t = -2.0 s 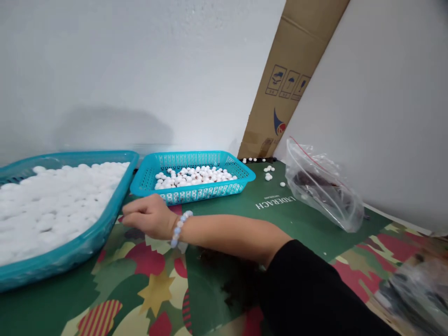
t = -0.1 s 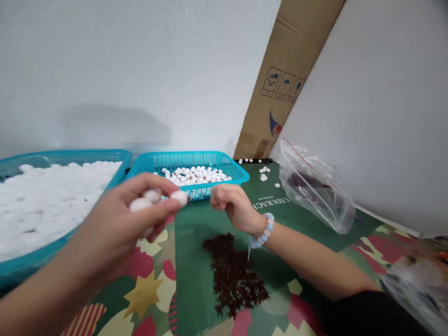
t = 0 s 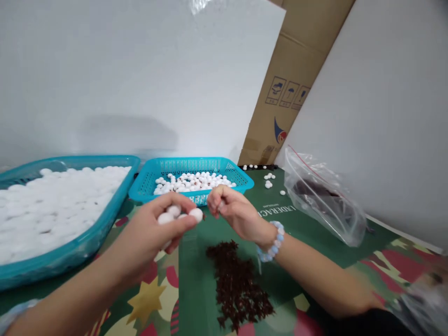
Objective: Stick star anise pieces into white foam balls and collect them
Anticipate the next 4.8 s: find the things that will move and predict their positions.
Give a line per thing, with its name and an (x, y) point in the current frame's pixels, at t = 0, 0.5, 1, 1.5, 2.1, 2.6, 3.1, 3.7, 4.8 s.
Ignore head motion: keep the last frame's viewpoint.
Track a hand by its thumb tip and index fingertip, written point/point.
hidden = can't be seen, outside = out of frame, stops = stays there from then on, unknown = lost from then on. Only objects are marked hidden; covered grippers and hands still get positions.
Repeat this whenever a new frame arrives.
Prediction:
handful of white foam balls: (176, 215) (182, 218) (183, 220) (178, 216) (174, 210) (170, 207) (176, 212) (161, 209) hidden
white foam ball: (221, 204) (215, 190) (218, 182) (202, 191) (199, 182) (215, 196) (206, 193) (202, 182) hidden
left hand: (199, 215)/(190, 215) (202, 216)/(194, 217) (202, 222)/(192, 216) (197, 219)/(186, 208) (191, 213)/(181, 205) (187, 208)/(178, 203) (194, 215)/(184, 206) (176, 195)/(174, 193) unknown
right hand: (220, 208)/(219, 209) (214, 203)/(215, 187) (215, 195)/(218, 177) (199, 203)/(199, 187) (197, 191)/(199, 178) (214, 201)/(214, 194) (205, 200)/(202, 190) (206, 190)/(205, 176) (214, 170)/(209, 163)

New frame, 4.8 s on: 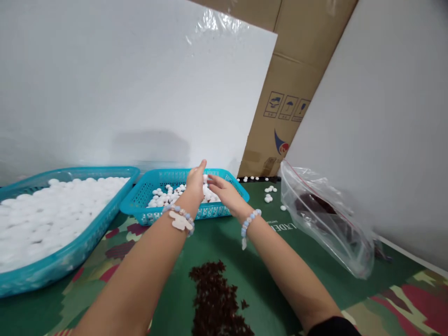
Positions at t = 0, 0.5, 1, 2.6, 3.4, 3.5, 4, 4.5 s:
handful of white foam balls: hidden hidden hidden hidden outside outside (7, 198) (88, 198)
right hand: (206, 184)/(203, 177) (214, 176)/(211, 177) (215, 181)/(212, 182) (205, 272)/(194, 274) (202, 277)/(194, 288) (203, 275)/(197, 289) (213, 264)/(209, 275) (202, 271)/(195, 259)

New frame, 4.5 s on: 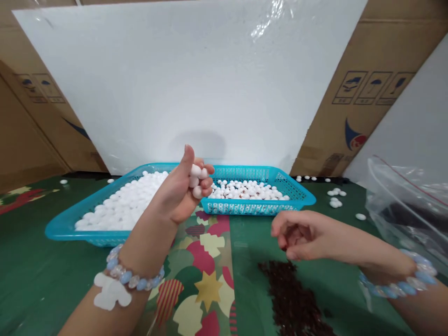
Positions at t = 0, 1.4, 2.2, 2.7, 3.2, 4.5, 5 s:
handful of white foam balls: (197, 178) (259, 221) (266, 231) (259, 231) (261, 231) hidden (268, 237)
left hand: (187, 143)/(198, 168) (272, 176)/(267, 216) (275, 190)/(271, 228) (260, 194)/(268, 236) (260, 186)/(263, 228) unknown
right hand: (286, 256)/(276, 243) (260, 232)/(274, 221) (257, 236)/(274, 219) (253, 236)/(254, 242) (253, 239)/(251, 245) (278, 269)/(270, 288) (261, 245)/(247, 253)

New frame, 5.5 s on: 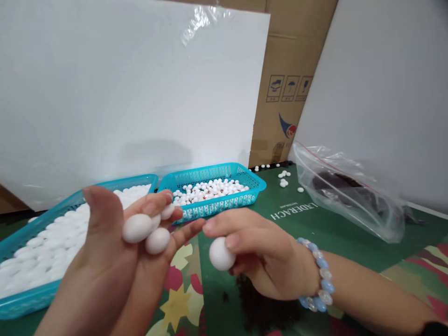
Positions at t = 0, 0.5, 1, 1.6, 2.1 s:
handful of white foam balls: (149, 230) (148, 232) (148, 232) (175, 236) (189, 234)
white foam ball: (222, 253) (225, 237) (225, 229) (221, 254) (238, 224)
left hand: (91, 191)/(161, 200) (78, 181)/(158, 194) (92, 192)/(156, 200) (158, 193)/(196, 209) (192, 197)/(201, 219)

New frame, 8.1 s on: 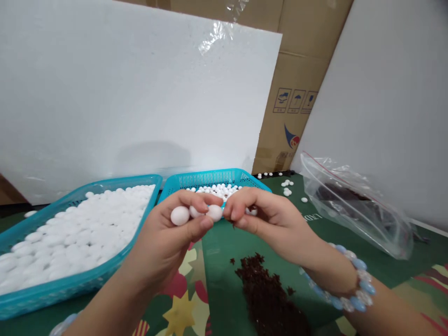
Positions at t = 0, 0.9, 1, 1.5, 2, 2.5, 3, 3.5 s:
handful of white foam balls: (197, 214) (191, 210) (190, 209) (197, 214) (202, 218) (203, 220) (206, 222) (207, 223)
brown star anise piece: (232, 221) (228, 216) (228, 211) (230, 215) (229, 220) (232, 218) stops
left hand: (218, 214)/(205, 213) (206, 194)/(206, 195) (205, 194)/(204, 196) (214, 199)/(210, 192) (213, 205)/(212, 204) (225, 204)/(219, 212) (222, 209)/(218, 205) (229, 211)/(223, 211)
right hand: (233, 216)/(235, 226) (230, 211)/(232, 218) (230, 208)/(230, 214) (232, 209)/(232, 220) (234, 214)/(233, 229) (237, 211)/(237, 226) (238, 209)/(241, 224) (237, 210)/(245, 228)

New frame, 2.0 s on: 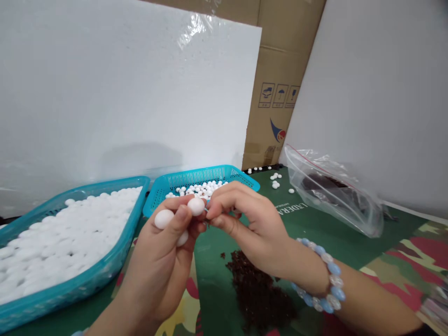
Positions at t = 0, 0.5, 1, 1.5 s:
left hand: (190, 203)/(191, 203) (202, 202)/(196, 210) (201, 207)/(197, 203) (207, 209)/(203, 209)
right hand: (212, 211)/(211, 226) (215, 208)/(214, 222) (216, 206)/(219, 221) (217, 207)/(223, 224)

